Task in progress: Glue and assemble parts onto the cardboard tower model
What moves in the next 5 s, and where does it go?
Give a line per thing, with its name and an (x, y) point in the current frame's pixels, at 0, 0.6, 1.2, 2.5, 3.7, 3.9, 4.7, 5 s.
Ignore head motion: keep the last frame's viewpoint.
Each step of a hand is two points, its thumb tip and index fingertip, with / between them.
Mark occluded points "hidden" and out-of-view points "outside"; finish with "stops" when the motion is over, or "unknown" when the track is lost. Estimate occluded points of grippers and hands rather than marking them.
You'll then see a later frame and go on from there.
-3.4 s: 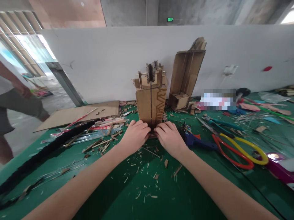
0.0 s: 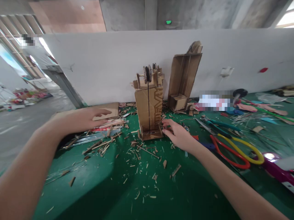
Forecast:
left hand: (114, 123)/(116, 115) (139, 137)/(137, 129) (141, 137)/(139, 128) (140, 133)/(138, 129) (139, 133)/(137, 128) (139, 135)/(137, 129) (139, 133)/(138, 128) (139, 132)/(137, 129)
right hand: (164, 129)/(162, 124) (163, 132)/(160, 129) (164, 133)/(160, 129) (163, 136)/(159, 131) (163, 134)/(159, 130) (161, 135)/(160, 131) (160, 135)/(156, 126) (160, 135)/(157, 126)

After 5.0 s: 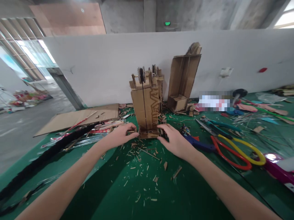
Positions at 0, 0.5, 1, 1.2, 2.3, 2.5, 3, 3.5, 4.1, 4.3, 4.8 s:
cardboard tower model with pulley and string: (146, 108) (146, 108) (147, 108) (147, 108) (152, 107) stops
left hand: (139, 133)/(137, 130) (139, 128)/(138, 129) (139, 140)/(137, 130) (139, 137)/(138, 132) (153, 142)/(146, 139) (151, 140)/(148, 133) (147, 133)/(148, 133) (151, 141)/(147, 132) (147, 133)/(144, 137) (145, 131)/(145, 132) (143, 136)/(144, 132)
right hand: (160, 136)/(157, 127) (161, 136)/(156, 126) (161, 135)/(157, 126) (161, 136)/(156, 125) (158, 143)/(149, 132) (157, 143)/(149, 132) (161, 137)/(155, 132) (175, 129)/(168, 122) (162, 138)/(156, 133) (157, 144)/(152, 139) (157, 141)/(152, 131)

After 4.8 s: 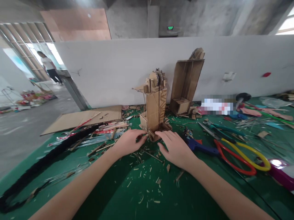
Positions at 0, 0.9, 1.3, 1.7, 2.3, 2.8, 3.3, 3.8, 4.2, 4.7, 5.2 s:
left hand: (146, 137)/(147, 134) (144, 141)/(143, 142) (149, 147)/(146, 146) (152, 144)/(147, 147) (148, 141)/(143, 144) (150, 145)/(145, 146) (155, 146)/(149, 148) (157, 147)/(152, 148) (159, 148)/(152, 151) (156, 151)/(152, 150) (128, 117)/(127, 117)
right hand: (160, 143)/(155, 133) (169, 135)/(164, 127) (169, 134)/(166, 127) (168, 136)/(164, 133) (169, 134)/(166, 130) (172, 134)/(170, 121) (162, 145)/(167, 147) (161, 139)/(164, 140) (183, 136)/(190, 144) (159, 140)/(165, 138) (162, 139)/(159, 133)

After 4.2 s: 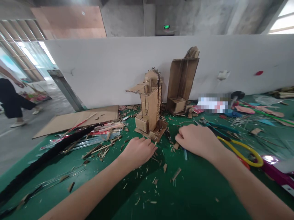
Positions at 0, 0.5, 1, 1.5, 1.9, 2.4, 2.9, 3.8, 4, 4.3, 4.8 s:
cardboard tower model with pulley and string: (150, 109) (150, 108) (147, 109) stops
left hand: (156, 148)/(149, 151) (152, 151)/(149, 150) (124, 117)/(122, 117) (138, 128)/(136, 118) (137, 127)/(139, 128) (129, 114)/(129, 119) (139, 136)/(131, 139) unknown
right hand: (179, 135)/(186, 142) (155, 140)/(162, 137) (158, 138)/(155, 133) (159, 137)/(156, 133) (160, 137)/(157, 132) (161, 137)/(158, 132) (162, 137)/(158, 132) (156, 140)/(157, 141) (152, 140)/(155, 143) (153, 136)/(153, 139) (125, 183)/(130, 181)

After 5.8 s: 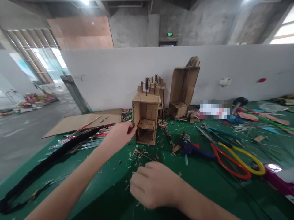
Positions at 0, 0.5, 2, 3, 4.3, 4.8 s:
left hand: (134, 129)/(131, 134) (114, 128)/(117, 125) (143, 112)/(140, 98) (148, 89)/(152, 79) (130, 125)/(130, 121) (119, 116)/(125, 114)
right hand: (135, 182)/(140, 186) (163, 127)/(162, 120) (147, 78)/(144, 80) (151, 89)/(143, 77) (154, 82)/(149, 67) (108, 158)/(118, 126)

